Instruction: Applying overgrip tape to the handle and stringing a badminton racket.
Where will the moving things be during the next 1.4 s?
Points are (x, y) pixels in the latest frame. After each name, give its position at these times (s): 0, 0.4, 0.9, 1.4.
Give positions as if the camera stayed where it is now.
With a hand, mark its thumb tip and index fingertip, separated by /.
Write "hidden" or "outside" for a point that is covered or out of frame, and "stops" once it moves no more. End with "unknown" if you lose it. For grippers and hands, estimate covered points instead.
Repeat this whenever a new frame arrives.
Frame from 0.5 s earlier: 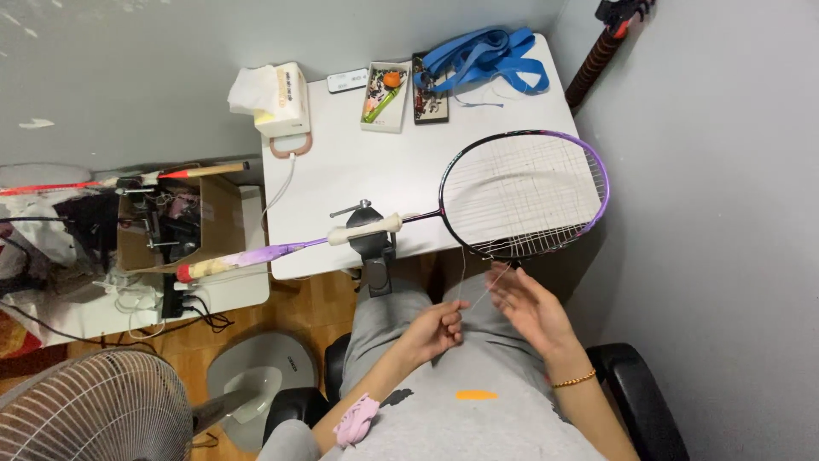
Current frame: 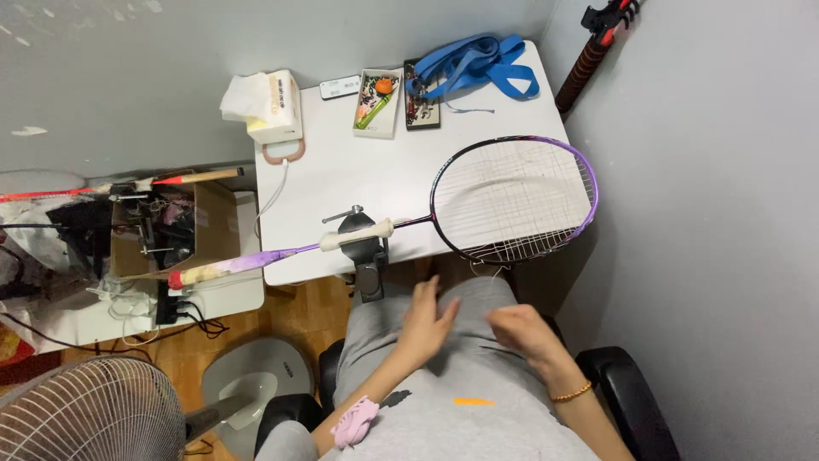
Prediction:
thin white racket string: (490, 284) (490, 303) (595, 321) (566, 308)
left hand: (453, 305)/(430, 279) (468, 313)/(485, 313) (440, 347)/(448, 347) (440, 318)/(446, 307)
right hand: (491, 312)/(512, 330) (490, 312)/(483, 306) (718, 312)/(697, 349) (647, 316)/(621, 331)

